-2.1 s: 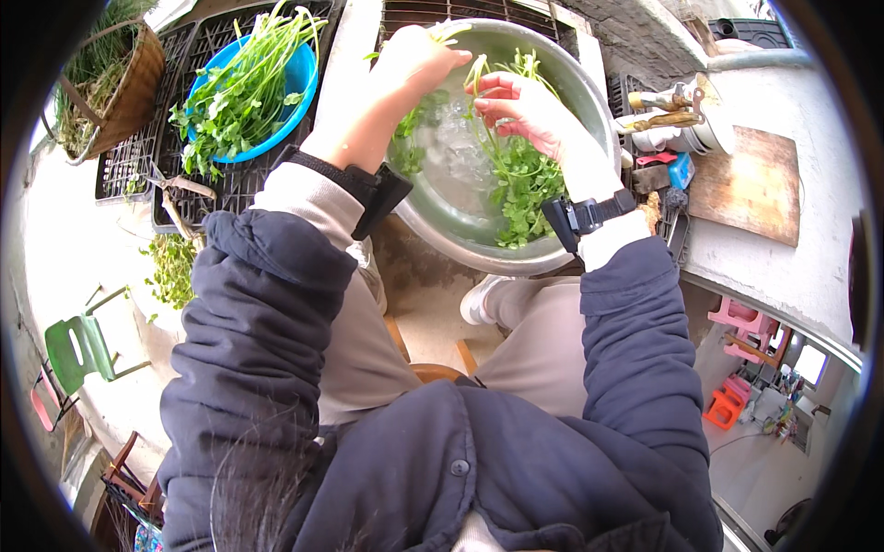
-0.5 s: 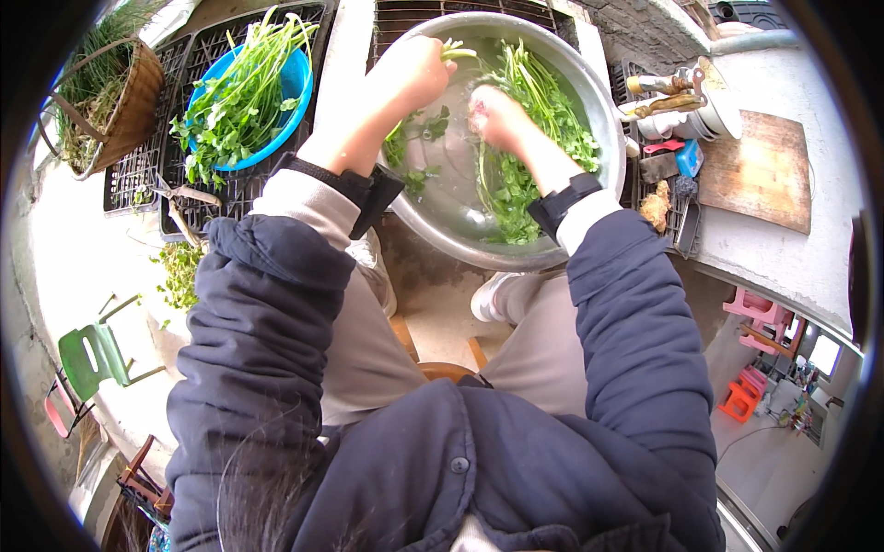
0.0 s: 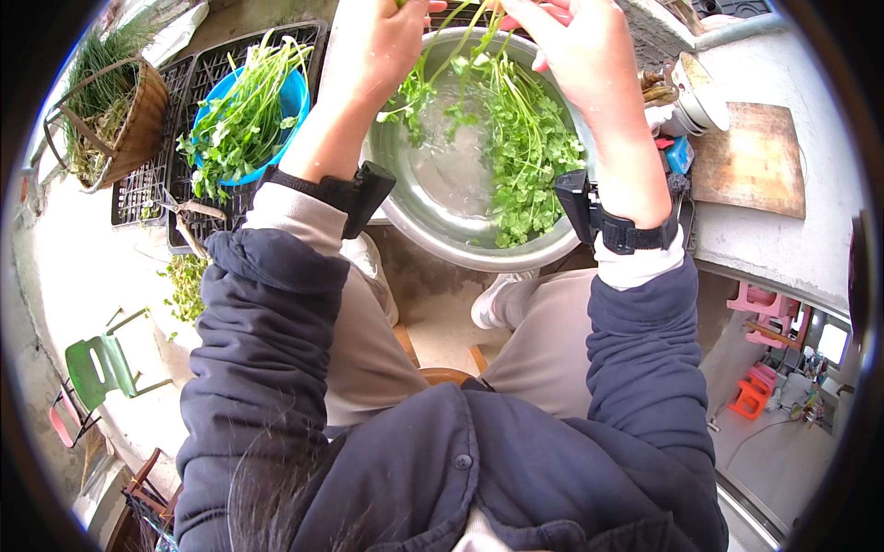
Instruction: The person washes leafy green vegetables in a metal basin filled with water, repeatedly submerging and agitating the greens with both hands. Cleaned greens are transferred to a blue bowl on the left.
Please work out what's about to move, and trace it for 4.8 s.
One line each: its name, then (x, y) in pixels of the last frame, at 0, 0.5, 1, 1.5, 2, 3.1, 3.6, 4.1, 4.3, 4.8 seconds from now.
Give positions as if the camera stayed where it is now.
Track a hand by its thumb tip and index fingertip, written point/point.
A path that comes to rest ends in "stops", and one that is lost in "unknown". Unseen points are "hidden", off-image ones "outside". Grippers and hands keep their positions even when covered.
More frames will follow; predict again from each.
small bunch of leafy greens: (412, 76) (402, 96) (448, 88) (468, 78) (423, 40) hidden hidden hidden hidden hidden
bunch of long-stemmed leafy greens: hidden hidden hidden hidden hidden hidden hidden (506, 168) (503, 158) (491, 179)
large bunch of leafy greens: (528, 149) (528, 149) (528, 149) (528, 149) (528, 149) (528, 149) (497, 152) (434, 145) (442, 158) (414, 114)
left hand: outside (460, 26)/(461, 33) (460, 1)/(485, 54) outside outside (468, 109)/(451, 122) (476, 99)/(485, 114) (448, 117)/(431, 125) (458, 118)/(438, 83) (425, 169)/(424, 161)
right hand: (508, 5)/outside (468, 120)/(456, 114) (485, 30)/(491, 3) (456, 79)/(445, 85) (454, 85)/(455, 74) (454, 161)/(455, 143) (500, 132)/(504, 122) (515, 136)/(511, 122) (520, 123)/(527, 111) (535, 155)/(525, 146)

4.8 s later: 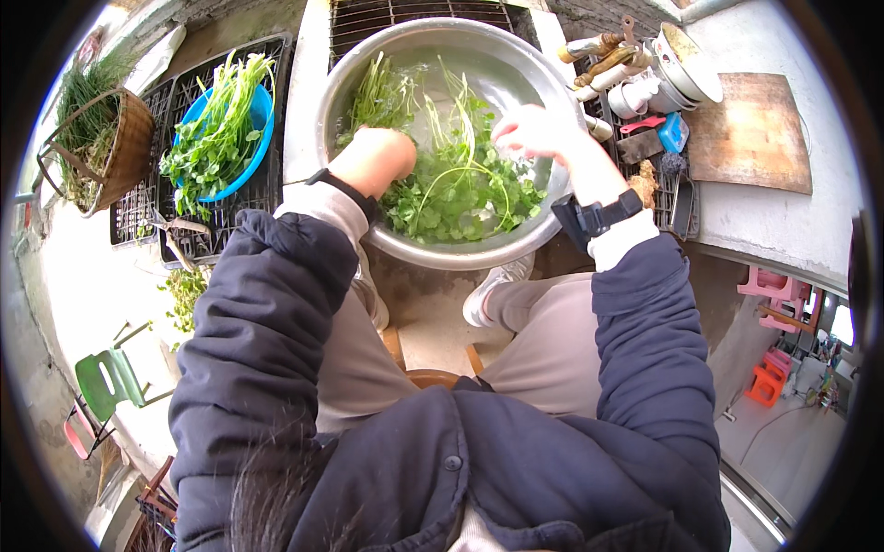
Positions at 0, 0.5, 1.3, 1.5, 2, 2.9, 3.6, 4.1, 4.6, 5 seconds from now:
bunch of long-stemmed leafy greens: (463, 172) (468, 174) (471, 171) (471, 169) (477, 169) (482, 175) (489, 165) (490, 170) stops
left hand: (394, 168)/(395, 161) (438, 161)/(423, 156) (436, 120)/(432, 110) (435, 135)/(436, 123) (427, 128)/(425, 120) (434, 134)/(433, 136) (467, 95)/(468, 86) (456, 87)/(459, 88) (462, 93)/(470, 89) (442, 118)/(443, 117)
right hand: (506, 143)/(497, 135) (488, 115)/(489, 109) (503, 118)/(509, 123) (507, 96)/(505, 97) (483, 92)/(483, 96) (467, 107)/(468, 107) (482, 86)/(474, 89) (466, 97)/(463, 97) (466, 84)/(465, 86) (489, 97)/(498, 99)

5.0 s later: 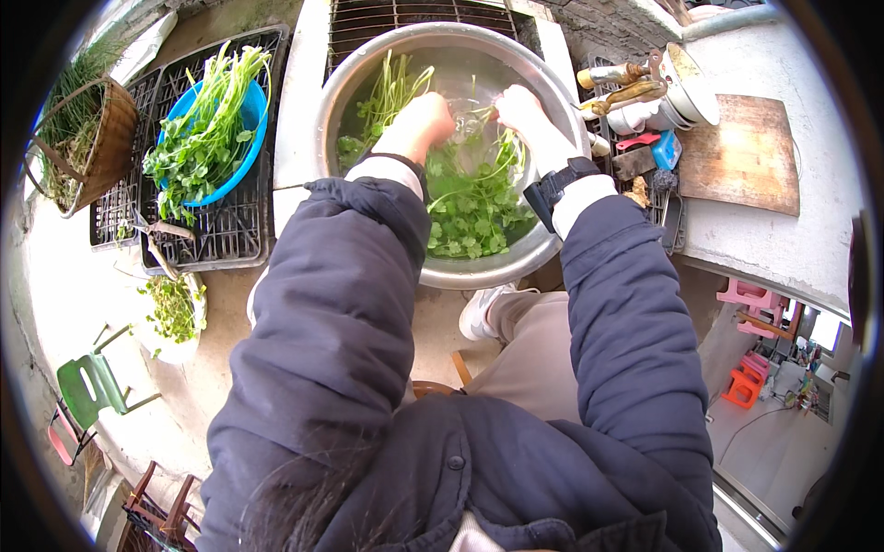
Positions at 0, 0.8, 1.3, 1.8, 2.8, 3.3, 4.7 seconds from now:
bunch of long-stemmed leafy greens: (483, 186) (515, 87) (496, 124) (566, 87) (504, 131) (464, 122) (404, 105)
left hand: (441, 126)/(442, 124) (411, 127)/(412, 125) (422, 145)/(427, 141) (419, 2)/(421, 4) (516, 53)/(518, 45) (499, 83)/(488, 74) (465, 45)/(448, 53)
right hand: (489, 106)/(497, 108) outside (474, 152)/(473, 150) (636, 3)/outside (530, 45)/(531, 43) (477, 22)/(466, 5) (458, 79)/(449, 83)

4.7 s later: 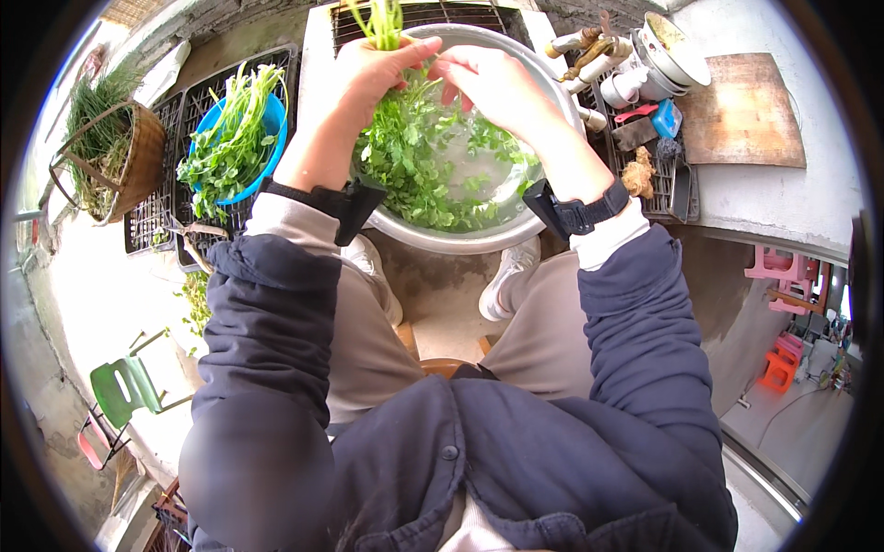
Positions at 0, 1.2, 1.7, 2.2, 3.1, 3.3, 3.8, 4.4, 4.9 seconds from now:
bunch of long-stemmed leafy greens: (398, 97) (368, 78) (408, 115) (386, 82) (416, 102) (385, 94) (358, 81) (366, 87) (355, 84)
left hand: (439, 40)/(429, 49) outside/(385, 19) (448, 58)/(441, 75) (394, 21)/(406, 33) (449, 59)/(443, 48) (410, 39)/(411, 36) (391, 38)/(396, 32) (398, 37)/(402, 34) (378, 2)/outside
right hand: (440, 69)/(435, 74) (497, 140)/(493, 122) (481, 104)/(478, 86) (503, 121)/(511, 116) (465, 38)/(456, 37) (507, 92)/(510, 104) (452, 70)/(461, 77) (466, 82)/(470, 85) (490, 3)/outside

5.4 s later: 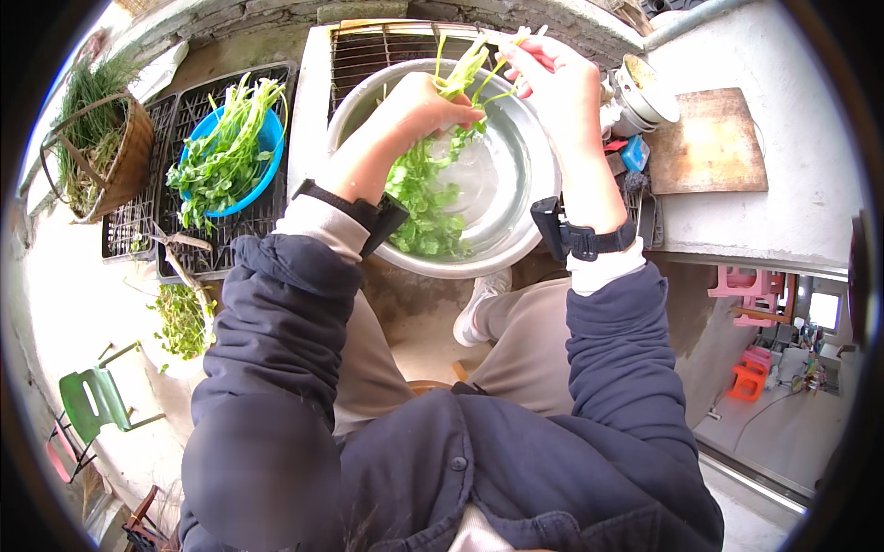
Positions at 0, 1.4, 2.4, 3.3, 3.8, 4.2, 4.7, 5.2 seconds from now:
bunch of long-stemmed leafy greens: (431, 131) (411, 138) (303, 87) (220, 155) (220, 155) hidden hidden hidden
large bunch of leafy greens: (421, 200) (421, 200) (421, 200) (421, 200) (418, 181) (432, 180) (446, 181) (438, 192)
left hand: (476, 109)/(459, 110) (455, 105)/(444, 103) outside/(334, 10) (320, 82)/(300, 69) (413, 137)/(408, 151) (399, 159)/(387, 156) (434, 129)/(421, 132) (401, 145)/(395, 149)
right hand: (510, 50)/(510, 45) (454, 125)/(454, 119) (518, 55)/(518, 40) (464, 122)/(461, 122) (433, 138)/(429, 142) (465, 136)/(470, 134) (475, 122)/(474, 125) (477, 134)/(476, 134)

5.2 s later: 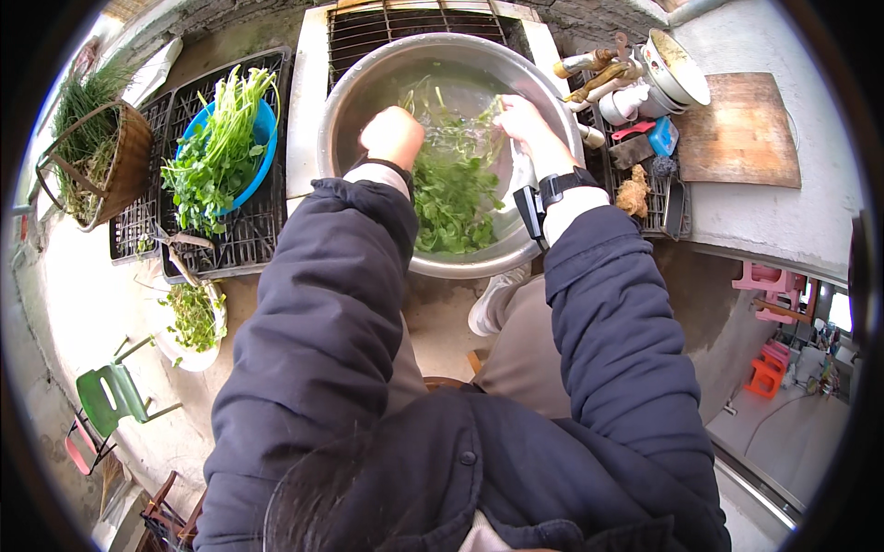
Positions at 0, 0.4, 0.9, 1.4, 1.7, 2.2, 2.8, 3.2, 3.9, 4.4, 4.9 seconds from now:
large bunch of leafy greens: (449, 177) (444, 187) (430, 176) (432, 183) (432, 179) (427, 180) (421, 178) (418, 176) (418, 185) stops
handful of leafy green stalks: hidden (481, 169) (479, 140) (484, 173) (488, 130) (475, 118) (483, 128) (505, 96) (462, 69) (363, 103) (369, 96)
left hand: (407, 127)/(401, 132) (407, 96)/(399, 87) (447, 122)/(444, 121) (437, 156)/(436, 159) (445, 138)/(447, 127) (425, 157)/(428, 157) (414, 127)/(407, 137) (403, 153)/(394, 153) (503, 70)/(493, 66) (378, 61)/(394, 71) (382, 54)/(398, 70)
right hand: (490, 113)/(490, 113) (489, 124)/(485, 122) (481, 90)/(476, 85) (491, 142)/(486, 133) (498, 80)/(497, 86) (497, 66)/(499, 62) (488, 101)/(492, 100) (526, 67)/(529, 61) (460, 36)/(464, 29) (443, 78)/(440, 85) (464, 99)/(470, 115)

